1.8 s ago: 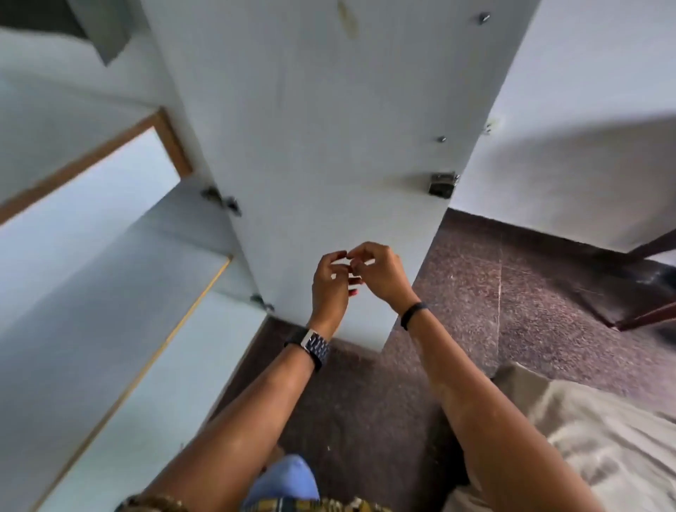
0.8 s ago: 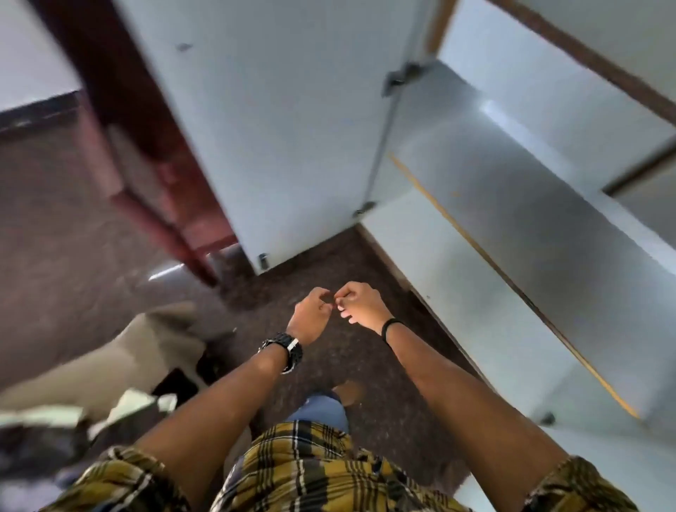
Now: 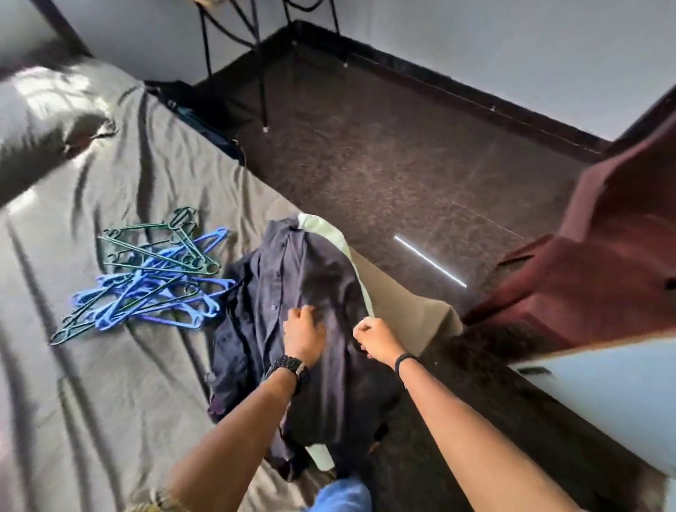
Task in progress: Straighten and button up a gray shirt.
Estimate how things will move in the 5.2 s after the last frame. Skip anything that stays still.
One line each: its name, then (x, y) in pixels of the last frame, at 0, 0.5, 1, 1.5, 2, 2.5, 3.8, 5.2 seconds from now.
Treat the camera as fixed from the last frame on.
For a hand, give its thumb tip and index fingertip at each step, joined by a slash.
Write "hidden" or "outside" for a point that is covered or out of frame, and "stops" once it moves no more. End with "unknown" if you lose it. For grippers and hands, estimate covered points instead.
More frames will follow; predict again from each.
gray button-up shirt: (322, 338) (295, 292) (291, 287) (294, 317) (284, 318) (357, 373) outside hidden
left hand: (319, 327)/(312, 314) (279, 275)/(255, 265) (279, 308)/(272, 294) (288, 332)/(289, 339) (258, 232)/(262, 217) (358, 221)/(357, 222) unknown
right hand: (357, 335)/(354, 339) (315, 267)/(329, 249) (346, 291)/(340, 290) (311, 269)/(313, 254) (306, 242)/(298, 239) (507, 139)/(475, 136) unknown

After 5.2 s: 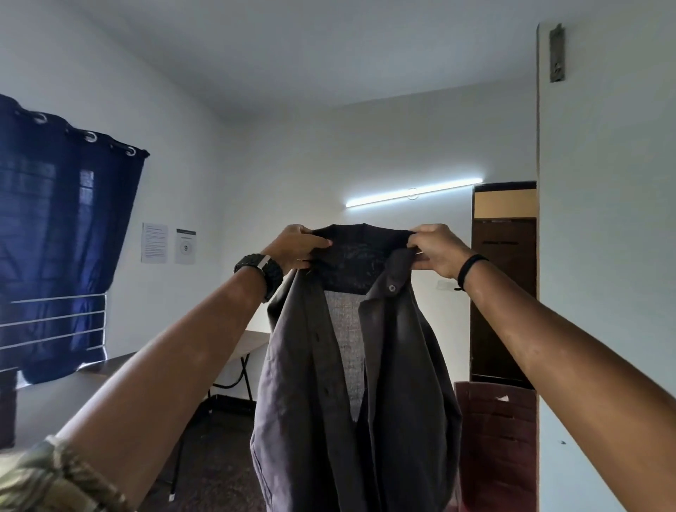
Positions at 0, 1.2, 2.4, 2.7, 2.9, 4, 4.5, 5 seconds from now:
gray button-up shirt: (357, 385) (295, 420) (328, 426) (340, 426) (352, 429) (321, 422) (295, 407) outside
left hand: (330, 245)/(323, 242) (303, 310)/(309, 314) (335, 341)/(342, 329) (324, 373)/(329, 364) (311, 392)/(318, 354) (302, 295)/(287, 291) (281, 254)/(272, 253) (269, 488)/(253, 488)
right hand: (407, 246)/(398, 242) (319, 340)/(308, 340) (349, 301)/(349, 306) (370, 293)/(376, 292) (386, 290)/(373, 288) (390, 312)/(387, 319) (356, 265)/(362, 269) (307, 469)/(315, 467)

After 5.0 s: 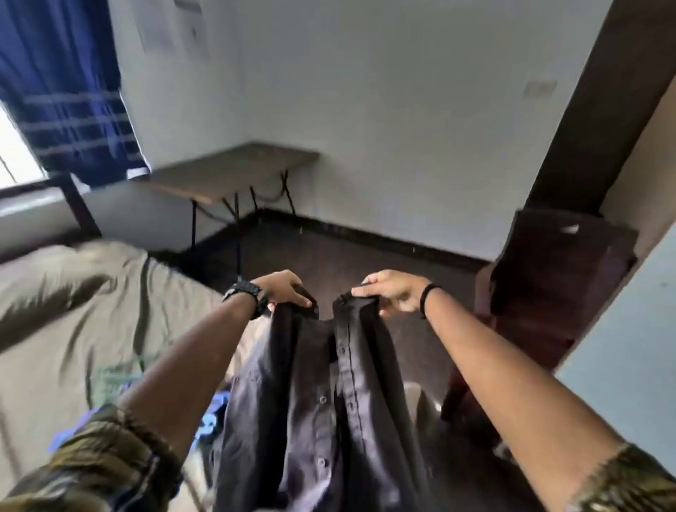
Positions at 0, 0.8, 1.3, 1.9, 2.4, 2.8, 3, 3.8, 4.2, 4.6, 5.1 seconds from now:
gray button-up shirt: (322, 417) (317, 440) (318, 456) (318, 453) (317, 458) (304, 469) (301, 473) (297, 485) (298, 485) (298, 484) (297, 478)
left hand: (313, 307)/(297, 306) (310, 372)/(304, 361) (320, 405)/(319, 403) (319, 402)/(321, 402) (318, 403)/(320, 400) (313, 413)/(316, 410) (313, 422)/(316, 419) (311, 430)/(313, 429) (313, 428)/(316, 427) (315, 428)/(319, 432) (315, 416)/(316, 417)
right hand: (353, 296)/(362, 296) (336, 364)/(331, 360) (345, 405)/(348, 402) (341, 418)/(344, 411) (364, 397)/(369, 386) (325, 417)/(326, 404) (321, 423)/(321, 415) (317, 432)/(317, 423) (318, 430)/(324, 421) (317, 432)/(323, 424) (320, 419)/(321, 415)

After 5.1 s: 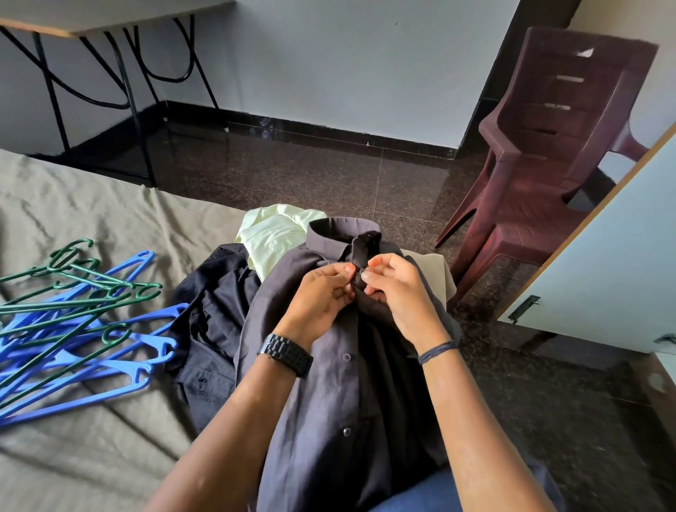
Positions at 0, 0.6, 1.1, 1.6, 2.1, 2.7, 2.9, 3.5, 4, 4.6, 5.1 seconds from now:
gray button-up shirt: (346, 364) (350, 364) (348, 369) (349, 372) (352, 371) (349, 366) (350, 369) (354, 373) (351, 377) stops
left hand: (352, 275)/(357, 273) (348, 307)/(347, 307) (346, 307)/(348, 310) (347, 308)/(352, 312) (351, 304)/(356, 311) (350, 307)/(340, 303) (364, 348)/(359, 348) (354, 358)/(357, 363) (353, 359)/(358, 358) (357, 362)/(364, 360) (355, 355)/(357, 355)
right hand: (364, 275)/(367, 267) (377, 291)/(377, 291) (364, 306)/(363, 305) (357, 308)/(354, 310) (355, 309)/(356, 311) (377, 335)/(378, 331) (387, 366)/(389, 360) (389, 359)/(388, 366) (365, 364)/(365, 363) (372, 366)/(365, 368) (367, 362)/(365, 365)

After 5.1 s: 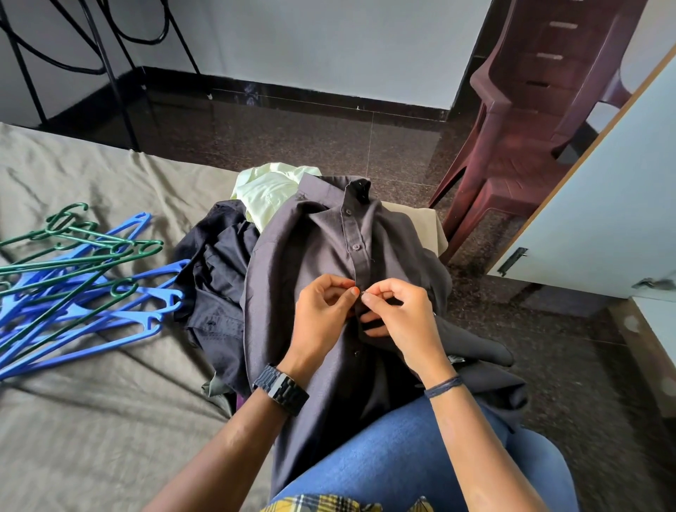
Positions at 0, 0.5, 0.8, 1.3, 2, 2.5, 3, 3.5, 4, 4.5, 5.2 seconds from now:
gray button-up shirt: (351, 311) (347, 307) (348, 310) (356, 322) (353, 331) (353, 328) (352, 328) (355, 329) (364, 327) (361, 316) (352, 314)
left hand: (354, 289)/(355, 288) (356, 315)/(352, 306) (366, 359)/(368, 349) (367, 356)/(367, 358) (369, 365)/(375, 364) (374, 359)/(377, 365) (357, 354)/(351, 349) (367, 399)/(347, 367) (328, 310)/(334, 320) (338, 273)/(314, 274) (327, 305)/(335, 297)
right hand: (365, 294)/(363, 297) (388, 341)/(390, 335) (422, 358)/(439, 368) (382, 366)/(392, 370) (382, 374)/(379, 368) (376, 370)/(381, 370) (372, 368)/(373, 368) (404, 379)/(416, 389) (395, 320)/(399, 329) (398, 295)/(394, 302) (397, 320)/(386, 302)

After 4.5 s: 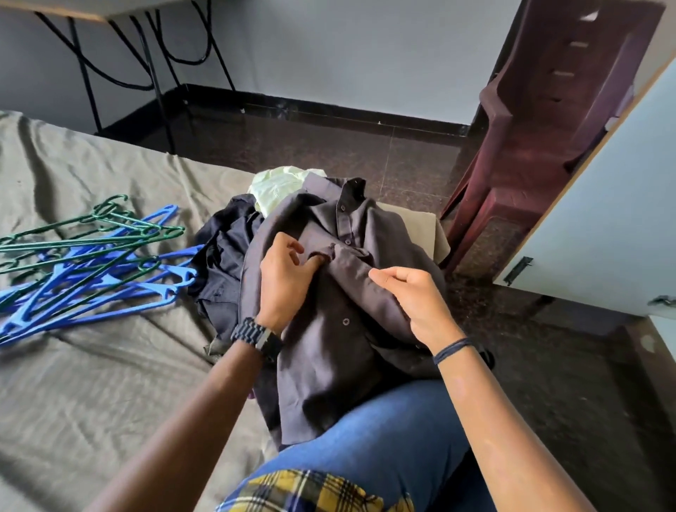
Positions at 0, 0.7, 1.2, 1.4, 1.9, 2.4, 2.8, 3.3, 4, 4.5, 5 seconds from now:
gray button-up shirt: (338, 290) (332, 290) (330, 289) stops
left hand: (321, 253)/(301, 253) (314, 284)/(321, 278) (315, 303)/(310, 293) (325, 319)/(327, 311) (339, 325)/(342, 314) (340, 325)/(344, 316) (337, 325)/(339, 317) (338, 315)/(340, 314) (348, 306)/(340, 304) (343, 310)/(330, 310) (353, 303)/(316, 309)
right hand: (370, 274)/(367, 280) (366, 294)/(359, 279) (396, 267)/(395, 271) (346, 299)/(348, 300) (347, 318)/(343, 319) (354, 316)/(344, 318) (346, 325)/(345, 320) (350, 322)/(351, 316) (347, 328)/(349, 326) (348, 327)/(356, 324) (354, 317)/(352, 322)

